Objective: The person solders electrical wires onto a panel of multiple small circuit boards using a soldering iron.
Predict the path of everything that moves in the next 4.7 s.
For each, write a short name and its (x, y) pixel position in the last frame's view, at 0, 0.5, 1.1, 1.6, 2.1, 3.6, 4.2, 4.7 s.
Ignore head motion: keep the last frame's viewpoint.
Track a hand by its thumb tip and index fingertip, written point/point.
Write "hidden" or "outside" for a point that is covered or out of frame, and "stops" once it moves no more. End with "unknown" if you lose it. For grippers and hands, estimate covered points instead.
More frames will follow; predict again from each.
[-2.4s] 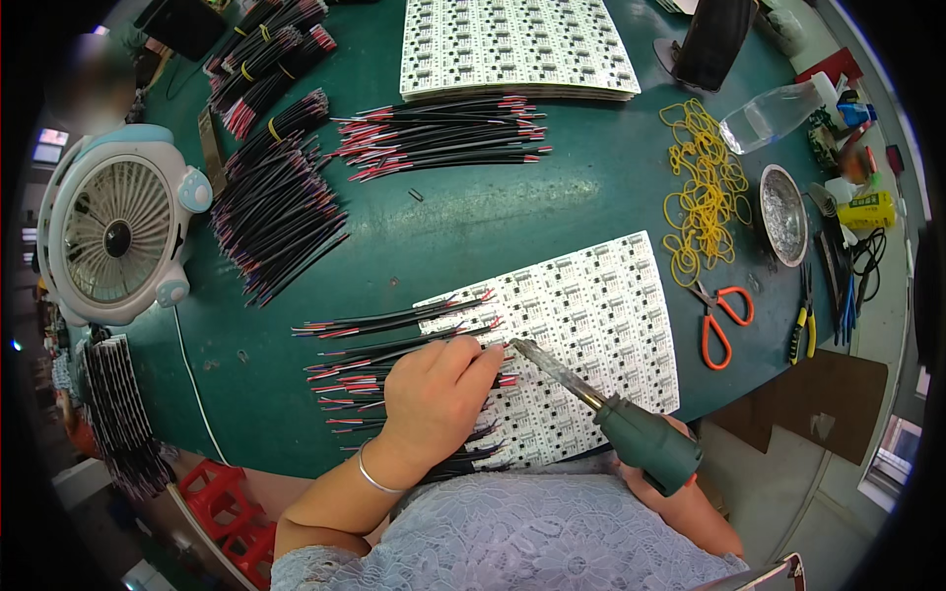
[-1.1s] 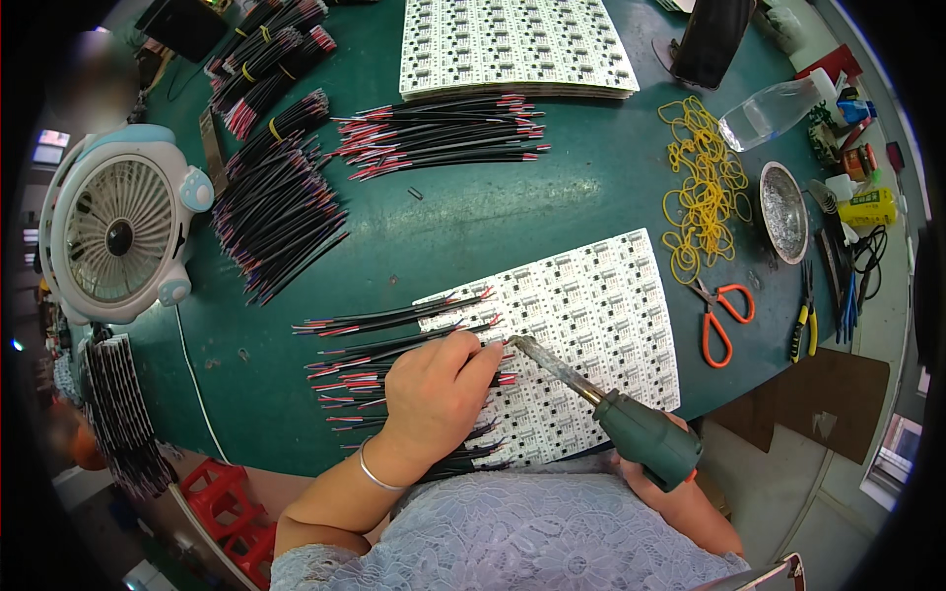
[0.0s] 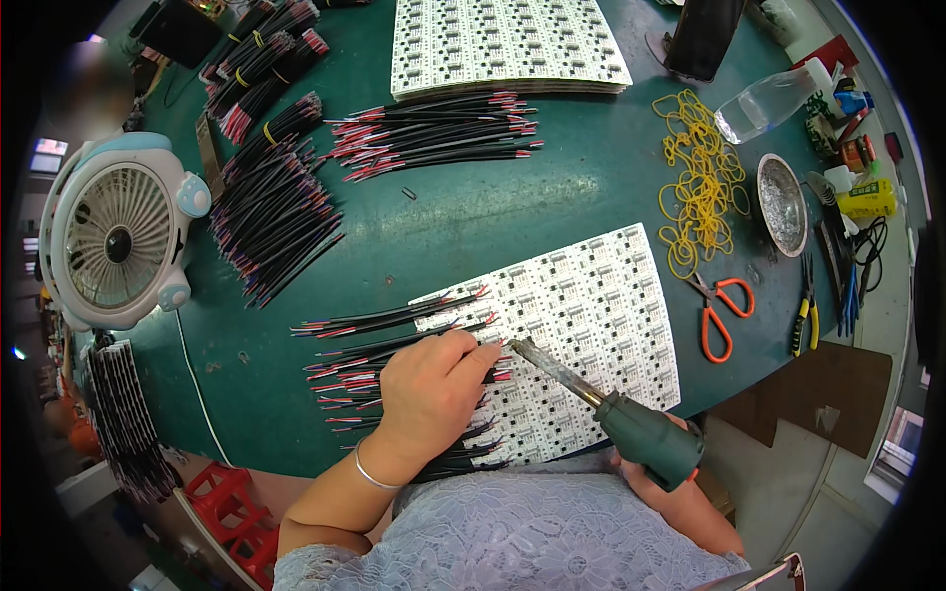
green soldering gun: (627, 423) (634, 423) (674, 419) (653, 431) (635, 436) (632, 440) (629, 443) (645, 445)
bunch of black wires with red and white tips: (378, 380) (377, 378) (378, 377) (376, 417) (385, 402) stops
left hand: (468, 382)/(492, 352) (464, 373)/(488, 350) (480, 369)/(492, 350) (485, 405)/(492, 389) (476, 393)/(499, 375) (477, 389)/(500, 378) (480, 388)/(497, 375) (485, 392)/(504, 376)
right hand: (609, 465)/(614, 436) (614, 460)/(615, 438) (633, 462)/(637, 423) (630, 462)/(629, 427) (616, 469)/(620, 435) (619, 468)/(617, 444) stops

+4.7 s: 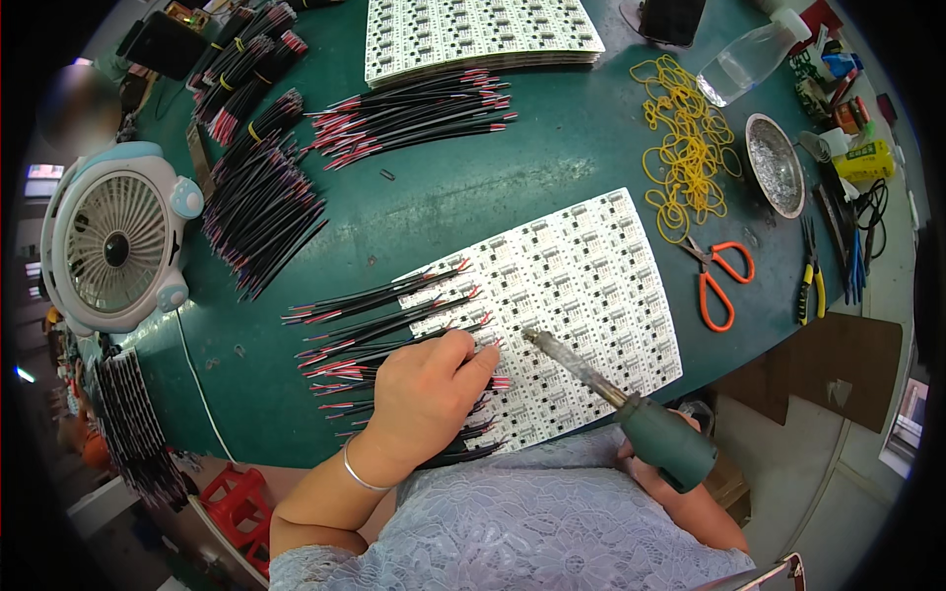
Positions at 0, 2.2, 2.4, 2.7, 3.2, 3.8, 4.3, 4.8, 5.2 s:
green soldering gun: (647, 423) hidden (805, 442) (700, 416) (663, 434) (638, 440) (641, 445) (643, 442) (637, 439)
bunch of black wires with red and white tips: (371, 383) (367, 417) (381, 411) stops
left hand: (475, 371)/(493, 354) (460, 393)/(464, 374) (479, 408)/(487, 389) (483, 396)/(493, 378) (481, 401)/(494, 378) (479, 401)/(496, 378) (481, 400)/(494, 377) (478, 396)/(495, 375) (479, 390)/(494, 376)

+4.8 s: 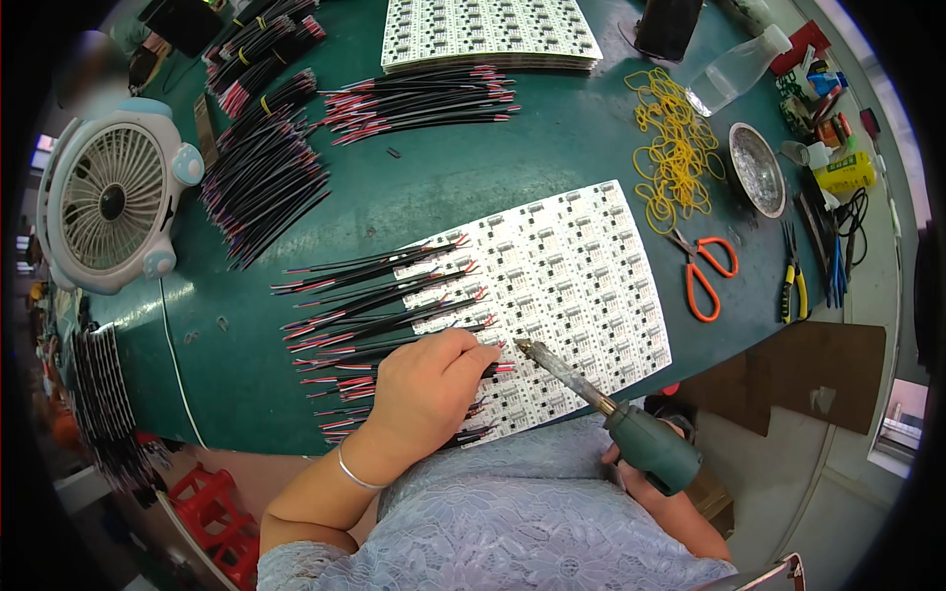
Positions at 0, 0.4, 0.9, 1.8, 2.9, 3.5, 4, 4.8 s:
bunch of black wires with red and white tips: (374, 384) (373, 382) (373, 382) (366, 385) (384, 417) (380, 413) stops
left hand: (470, 378)/(491, 354) (472, 372)/(489, 356) (477, 373)/(490, 355) (472, 371)/(483, 356) (472, 398)/(496, 383) stops

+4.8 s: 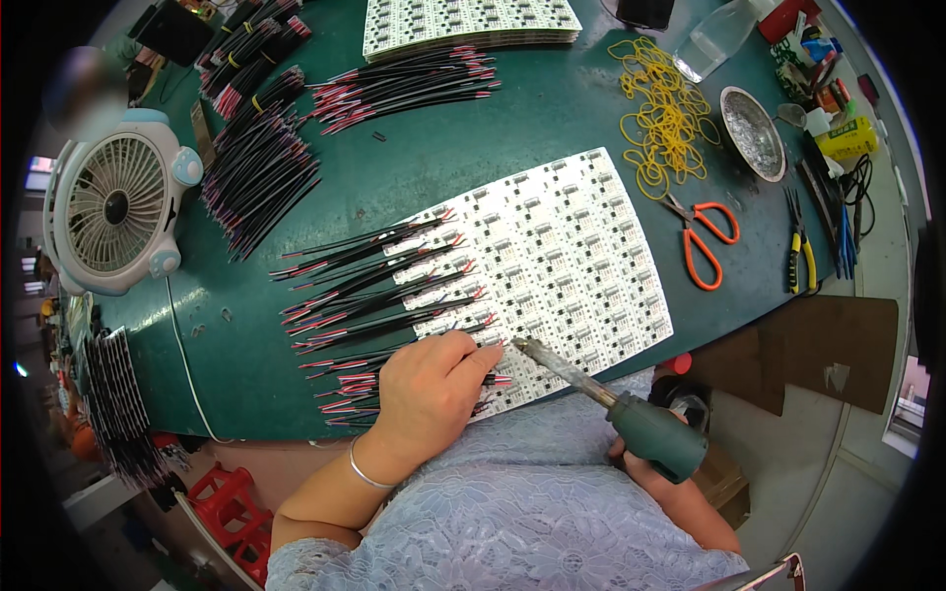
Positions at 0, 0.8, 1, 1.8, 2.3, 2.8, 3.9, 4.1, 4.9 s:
green soldering gun: (637, 423) (631, 427) (657, 423) (658, 434) (651, 436) (640, 444) (642, 444) (638, 441) (649, 444)
bunch of black wires with red and white tips: (377, 389) (377, 387) (376, 389) (383, 408) stops
left hand: (468, 379)/(496, 354) (470, 373)/(496, 356) (470, 372)/(495, 355) (481, 403)/(498, 387) (478, 395)/(497, 379) (484, 400)/(504, 379) (484, 399)/(502, 378) (483, 399)/(501, 377) (487, 392)/(502, 377)
right hand: (616, 448)/(612, 432) (614, 455)/(609, 436) (623, 453)/(621, 430) (631, 463)/(626, 446) (627, 462)/(622, 448) (629, 470)/(625, 449) (626, 476)/(625, 456) (623, 479)/(625, 456) (627, 472)/(625, 455)

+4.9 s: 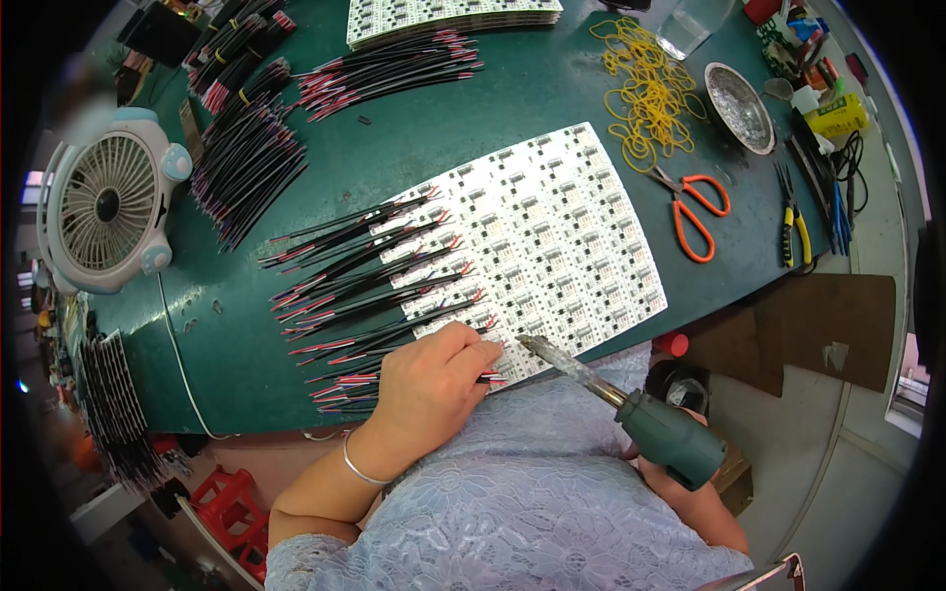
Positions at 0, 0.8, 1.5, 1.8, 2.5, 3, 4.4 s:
green soldering gun: (649, 423) (659, 423) (674, 423) (663, 435) (640, 427) (649, 431) (646, 435)
bunch of black wires with red and white tips: (377, 389) (375, 390) (368, 402) (389, 402) stops
left hand: (480, 373)/(495, 356) (473, 371)/(493, 356) (477, 399)/(494, 390) (482, 396)/(504, 382) (492, 392)/(504, 380) (487, 393)/(503, 379) (485, 388)/(504, 377)
right hand: (629, 453)/(625, 434) (633, 452)/(631, 439) (641, 458)/(636, 441) (636, 465)/(633, 453) (629, 458)/(627, 440) (632, 460)/(630, 443) (632, 464)/(633, 447)

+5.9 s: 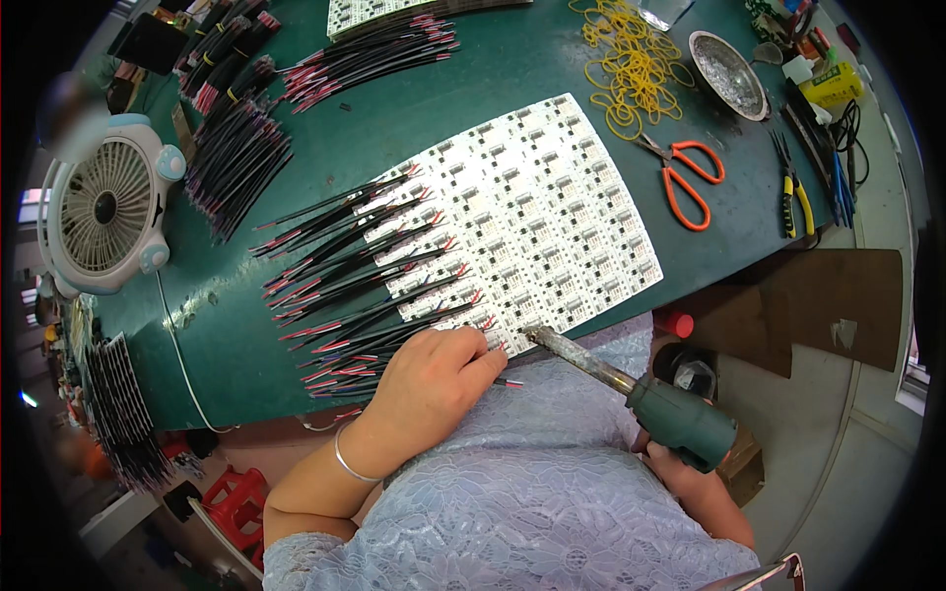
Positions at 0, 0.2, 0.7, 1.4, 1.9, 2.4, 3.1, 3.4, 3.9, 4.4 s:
green soldering gun: (661, 408) (655, 407) (643, 406) (718, 229) (698, 222) (706, 225) (697, 208) (699, 211) (707, 213) (696, 164)
bunch of black wires with purple tips: (235, 155) (235, 155) (235, 155) (235, 155) (235, 155) (235, 155) (237, 147) (238, 151) (159, 256) (189, 223)
left hand: (481, 377)/(497, 361) (480, 376)/(498, 359) (484, 376)/(496, 358) (483, 376)/(501, 358) (414, 295)/(434, 269) (295, 112)/(303, 77) (257, 140)/(253, 120) (265, 137)/(263, 117) (124, 242)/(117, 239) (211, 193)/(198, 159)
right hand: (637, 446)/(633, 423) (632, 448)/(630, 423) (629, 443)/(625, 420) (704, 264)/(697, 217) (688, 251)/(680, 214) (704, 261)/(689, 225) (694, 249)/(682, 215) (692, 250)/(682, 218) (710, 249)/(691, 216) (713, 208)/(675, 175)

